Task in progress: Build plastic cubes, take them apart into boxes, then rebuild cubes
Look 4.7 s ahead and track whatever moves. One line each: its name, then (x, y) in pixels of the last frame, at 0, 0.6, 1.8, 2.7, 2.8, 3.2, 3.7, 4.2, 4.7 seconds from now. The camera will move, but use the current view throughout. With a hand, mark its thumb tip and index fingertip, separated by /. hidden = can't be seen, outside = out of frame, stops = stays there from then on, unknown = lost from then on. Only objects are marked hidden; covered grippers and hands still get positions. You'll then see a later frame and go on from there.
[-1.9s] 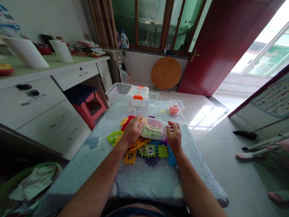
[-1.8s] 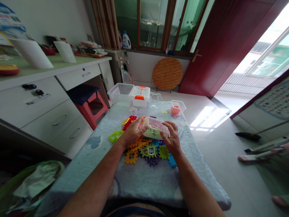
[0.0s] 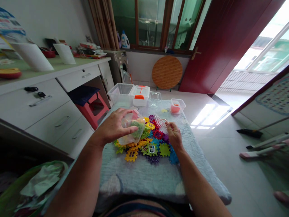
small clear box with pink latches: (131, 128) (134, 122) (148, 132) (150, 132) (150, 131) (151, 130) (152, 130) (154, 129) (157, 122)
clear lid with white handle: (160, 122) (166, 123) (158, 129) (153, 128) (153, 127) (152, 127) (152, 126) (154, 127) (159, 120)
left hand: (137, 128)/(134, 113) (129, 124)/(121, 102) (149, 144)/(146, 118) (149, 144)/(141, 118) (149, 144)/(140, 119) (151, 141)/(137, 117) (150, 140)/(142, 117) (148, 138)/(146, 119) (152, 128)/(147, 115)
right hand: (167, 124)/(165, 125) (168, 124)/(166, 126) (167, 129)/(164, 128) (168, 128)/(166, 120) (167, 128)/(163, 121) (164, 129)/(163, 120) (163, 129)/(162, 120) (164, 129)/(166, 119) (166, 127)/(168, 121)

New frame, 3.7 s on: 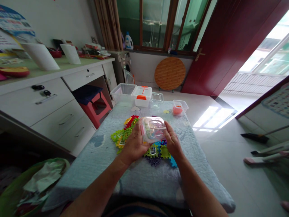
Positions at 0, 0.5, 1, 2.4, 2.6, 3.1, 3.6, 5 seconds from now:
small clear box with pink latches: (153, 131) (155, 130) (159, 123) (170, 117) stops
clear lid with white handle: (154, 127) (156, 128) (161, 122) (170, 114) stops
open clear plastic tub: (180, 108) (180, 108) (180, 108) (181, 107) (183, 107) (178, 108) (146, 115) (120, 113)
bunch of orange plastic tiles: (177, 110) (177, 110) (177, 110) (179, 108) (182, 108) (177, 110) (148, 116) (124, 113)
left hand: (152, 141)/(144, 118) (150, 139)/(148, 120) (154, 129)/(149, 116) (128, 124)/(130, 122) (128, 124)/(130, 122) (129, 125)/(130, 123) (122, 118)/(123, 113) (116, 116)/(119, 106)
right hand: (164, 130)/(164, 121) (166, 130)/(168, 120) (168, 128)/(170, 122) (181, 113)/(182, 109) (184, 112)/(184, 111) (181, 119)/(182, 117) (154, 126)/(152, 124) (134, 136)/(134, 131)

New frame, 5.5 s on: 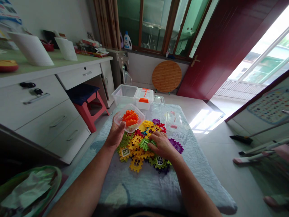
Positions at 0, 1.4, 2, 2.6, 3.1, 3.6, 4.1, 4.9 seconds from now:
small clear box with pink latches: (173, 121) (173, 121) (173, 121) (173, 121) (173, 121) (173, 121) (173, 121) (176, 112)
clear lid with white handle: (174, 118) (174, 118) (174, 118) (174, 118) (174, 118) (174, 118) (174, 118) (176, 109)
bunch of green plastic tiles: (147, 143) (157, 142) (157, 141) (159, 143) (162, 144) stops
open clear plastic tub: (129, 118) (133, 120) (143, 124) (148, 126) (134, 117) (136, 120) (152, 128) (131, 124)
bunch of orange plastic tiles: (130, 118) (132, 120) (141, 124) (146, 131) (149, 137) stops
left hand: (124, 122)/(123, 110) (128, 123)/(122, 111) (141, 129)/(130, 111) (152, 139)/(143, 117) (144, 131)/(125, 110) (133, 124)/(122, 112) (146, 123)/(146, 120) (123, 120)/(126, 115)
right hand: (148, 144)/(149, 142) (157, 147)/(156, 136) (158, 144)/(158, 135) (155, 146)/(154, 137) (157, 144)/(154, 138) (159, 142)/(158, 136) (174, 133)/(173, 128) (177, 118)/(176, 117)

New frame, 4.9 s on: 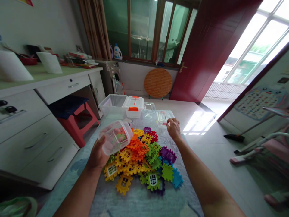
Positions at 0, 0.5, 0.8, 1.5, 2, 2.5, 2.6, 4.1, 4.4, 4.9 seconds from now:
small clear box with pink latches: (165, 119) (161, 113) (160, 111) stops
clear lid with white handle: (165, 116) (161, 110) (160, 109) stops
open clear plastic tub: (116, 137) (111, 135) (114, 137) (119, 139) (129, 137) (164, 122) (169, 121) (171, 118) stops
left hand: (106, 134)/(112, 127) (100, 133)/(111, 127) (102, 132)/(113, 127) (104, 134)/(117, 128) (120, 142)/(120, 127) (107, 134)/(110, 127) (112, 134)/(112, 131) (125, 148)/(119, 137) (126, 173)/(123, 143) (142, 161)/(142, 141)
right hand: (168, 124)/(166, 123) (166, 117)/(164, 115) (165, 115)/(163, 113) (161, 119)/(159, 116) (143, 138)/(142, 133) (171, 123)/(173, 125) (177, 121)/(178, 122) (151, 157)/(152, 138) (146, 165)/(146, 141) (150, 158)/(147, 144)

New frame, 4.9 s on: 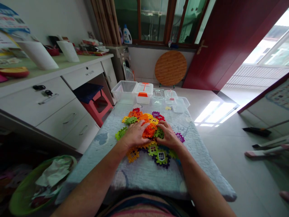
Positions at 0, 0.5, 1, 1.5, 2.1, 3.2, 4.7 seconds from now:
bunch of green plastic tiles: (159, 134) (164, 128) (165, 133) (166, 131) (164, 133) hidden hidden
bunch of orange plastic tiles: (149, 128) (152, 124) (145, 129) (143, 131) hidden hidden hidden
left hand: (149, 140)/(150, 124) (154, 128)/(157, 120) (146, 122)/(146, 121) (142, 120)/(136, 113) (150, 133)/(150, 113) (134, 170)/(133, 140) (144, 128)/(141, 118)
right hand: (157, 138)/(155, 126) (165, 130)/(162, 124) (168, 125)/(168, 124) (165, 127)/(167, 123) (160, 134)/(161, 123) (152, 112)/(154, 109) (151, 120)/(149, 117)

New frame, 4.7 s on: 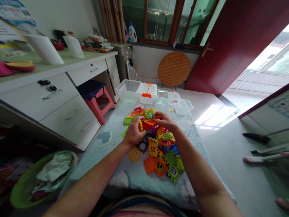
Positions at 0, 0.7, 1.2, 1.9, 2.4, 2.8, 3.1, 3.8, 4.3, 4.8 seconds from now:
pile of multicoloured plastic tiles: (153, 139) (154, 140) (155, 138) (154, 133) (152, 133) (152, 133) (152, 135) (151, 140) (149, 140) (148, 143)
left hand: (147, 129)/(145, 119) (145, 175)/(146, 143) (155, 163)/(153, 136) (163, 144)/(162, 127) (155, 128)/(151, 115) (148, 118)/(145, 113) (143, 109)/(141, 107) (142, 125)/(143, 121) (135, 152)/(133, 126) (133, 143)/(131, 128)
right hand: (155, 121)/(153, 118) (180, 166)/(182, 137) (164, 153)/(170, 127) (164, 133)/(168, 122) (155, 117)/(158, 110) (159, 113)/(159, 113) (162, 113)/(163, 113) (159, 123)/(160, 126) (146, 114)/(147, 110) (144, 121)/(140, 120)

